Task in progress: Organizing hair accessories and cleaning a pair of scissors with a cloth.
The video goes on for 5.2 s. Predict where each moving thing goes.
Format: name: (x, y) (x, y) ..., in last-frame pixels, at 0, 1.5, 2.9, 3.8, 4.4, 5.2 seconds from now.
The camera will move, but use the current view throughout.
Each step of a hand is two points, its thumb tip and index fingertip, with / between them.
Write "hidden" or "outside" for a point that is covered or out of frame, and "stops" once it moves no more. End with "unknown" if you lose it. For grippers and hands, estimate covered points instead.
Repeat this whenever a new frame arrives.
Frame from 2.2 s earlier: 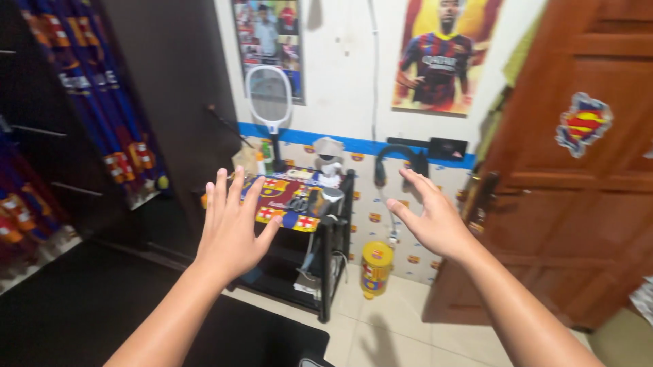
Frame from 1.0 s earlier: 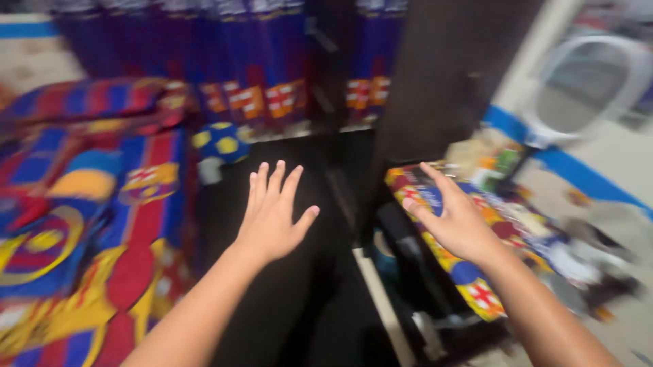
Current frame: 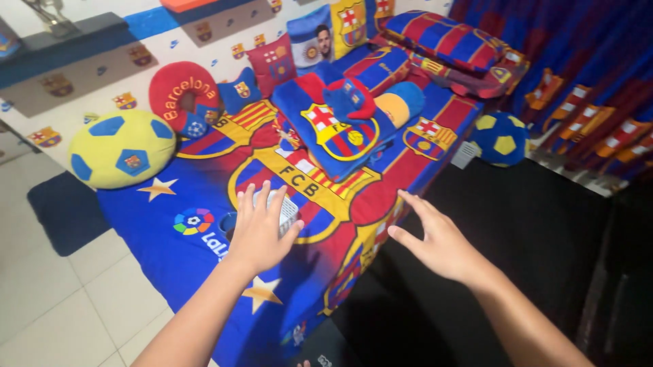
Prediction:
white perforated plastic basket: (287, 212) (287, 212) (287, 212) (287, 212) (247, 220) (234, 168)
left hand: (300, 225)/(282, 187) (252, 180)/(223, 168) (235, 202)/(218, 191) (252, 235)/(244, 226) (255, 220)/(241, 212) (279, 152)/(200, 165)
right hand: (391, 231)/(401, 189) (283, 162)/(276, 150) (257, 172)/(249, 164) (249, 214)/(245, 209) (257, 206)/(251, 204) (276, 134)/(244, 139)

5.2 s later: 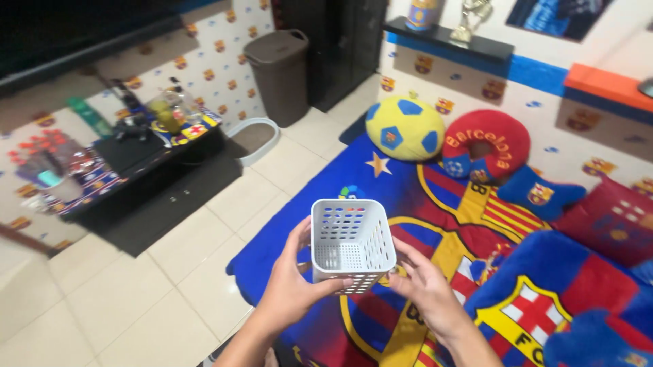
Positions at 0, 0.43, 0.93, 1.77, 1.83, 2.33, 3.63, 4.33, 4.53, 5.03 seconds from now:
white perforated plastic basket: (352, 243) (337, 280) (211, 323) outside outside outside hidden hidden hidden hidden
left hand: (350, 285)/(316, 218) (276, 341)/(264, 289) outside outside outside unknown
right hand: (389, 274)/(386, 240) (352, 311)/(350, 275) outside outside outside outside unknown

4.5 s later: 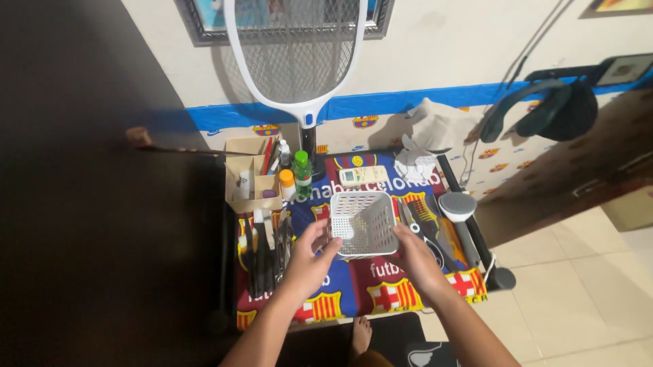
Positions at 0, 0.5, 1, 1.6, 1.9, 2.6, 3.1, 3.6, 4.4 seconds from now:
white perforated plastic basket: (363, 223) (361, 202) (353, 201) (351, 200) (341, 214) stops
black and white kitchen scissors: (415, 229) (415, 229) (415, 229) (415, 229) (415, 229) (415, 229) (415, 229) (415, 229) (417, 202)
left hand: (341, 241)/(334, 223) (349, 208)/(343, 196) (339, 200)/(332, 192) (339, 199)/(329, 184) (337, 196)/(326, 182) (411, 183)/(405, 159) (441, 217)/(435, 206) (437, 235)/(428, 224) (448, 214)/(447, 210)
right hand: (399, 228)/(396, 223) (394, 192)/(387, 189) (385, 185)/(381, 184) (380, 195)/(378, 185) (380, 193)/(377, 185) (445, 193)/(442, 186) (461, 220)/(461, 214) (456, 233)/(456, 226) (452, 213)/(452, 209)

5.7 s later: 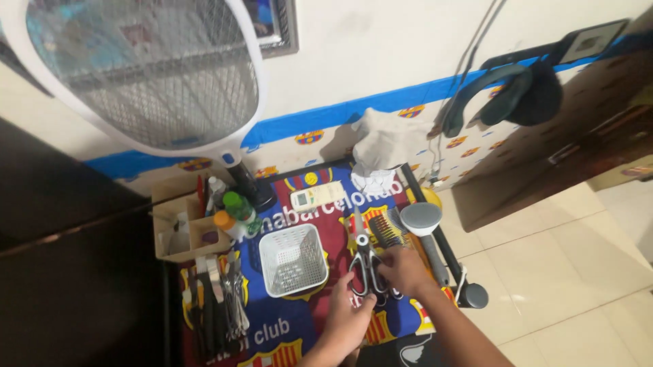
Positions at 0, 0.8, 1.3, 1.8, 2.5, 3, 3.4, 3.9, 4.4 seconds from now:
black and white kitchen scissors: (363, 246) (363, 199) (314, 210) (234, 223) (278, 181) (293, 176) (299, 174) (307, 215) (281, 209)
beige cleaning cloth: (389, 140) (389, 140) (389, 140) (389, 140) (389, 140) (389, 140) (369, 139) (317, 146) (322, 163)
left hand: (371, 295)/(351, 273) (338, 232)/(346, 228) (280, 237)/(293, 242) (183, 262)/(203, 259) (253, 214)/(249, 209) (279, 201)/(276, 195) (291, 198)/(286, 195) (305, 221)/(296, 204) (259, 236)/(250, 213)
right hand: (380, 267)/(385, 264) (384, 242)/(377, 230) (325, 251)/(319, 239) (310, 216)/(302, 209) (399, 154)/(398, 154) (405, 134)/(410, 135) (408, 127)/(402, 134) (318, 195)/(323, 180) (283, 219)/(298, 194)

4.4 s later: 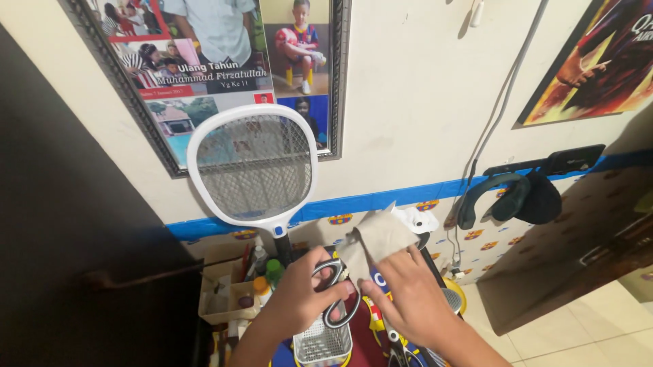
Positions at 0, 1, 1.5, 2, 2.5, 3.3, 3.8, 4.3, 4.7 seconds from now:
black and white kitchen scissors: (342, 273) (325, 271) (342, 272) (352, 259) (343, 273) (347, 278) (354, 253) (367, 211) (354, 203)
beige cleaning cloth: (377, 239) (339, 256) (362, 248) (368, 249) (325, 242) (324, 244) (335, 248) (328, 255) (319, 268)
left hand: (351, 288)/(342, 271) (310, 291)/(302, 279) (324, 296)/(319, 279) (335, 286)/(332, 270) (320, 241)/(345, 263) (333, 248)/(352, 245) (315, 233)/(359, 245) (328, 228)/(357, 229) (318, 223)/(358, 227)
right hand: (369, 277)/(376, 261) (378, 235)/(373, 237) (386, 236)/(386, 234) (400, 245)/(405, 231) (368, 288)/(359, 245) (358, 293)/(351, 245) (360, 301)/(347, 249) (354, 314)/(340, 262) (344, 313)/(335, 261)

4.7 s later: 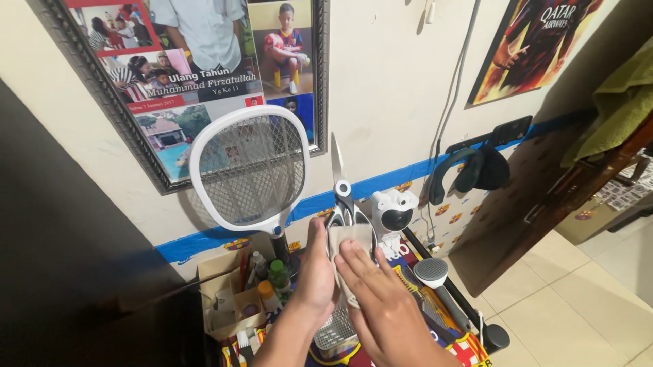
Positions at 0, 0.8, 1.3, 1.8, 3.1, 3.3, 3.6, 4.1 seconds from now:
black and white kitchen scissors: (344, 198) (335, 199) (344, 217) (344, 224) (347, 228) (347, 228) (346, 226) (354, 233)
beige cleaning cloth: (351, 245) (345, 260) (364, 223) (377, 251) (360, 273) (363, 264) (364, 275) (367, 279)
left hand: (314, 223)/(351, 220) (309, 227)/(347, 228) (316, 239)/(338, 241) (340, 249)/(345, 256) (327, 254)/(340, 261) (327, 255)/(339, 262) (329, 252)/(340, 265) (336, 260)/(344, 259)
right hand: (357, 301)/(341, 253) (360, 299)/(336, 261) (387, 250)/(374, 219) (371, 258)/(365, 241) (364, 279)/(348, 254) (364, 272)/(352, 255) (367, 269)/(354, 264) (370, 271)/(361, 273)

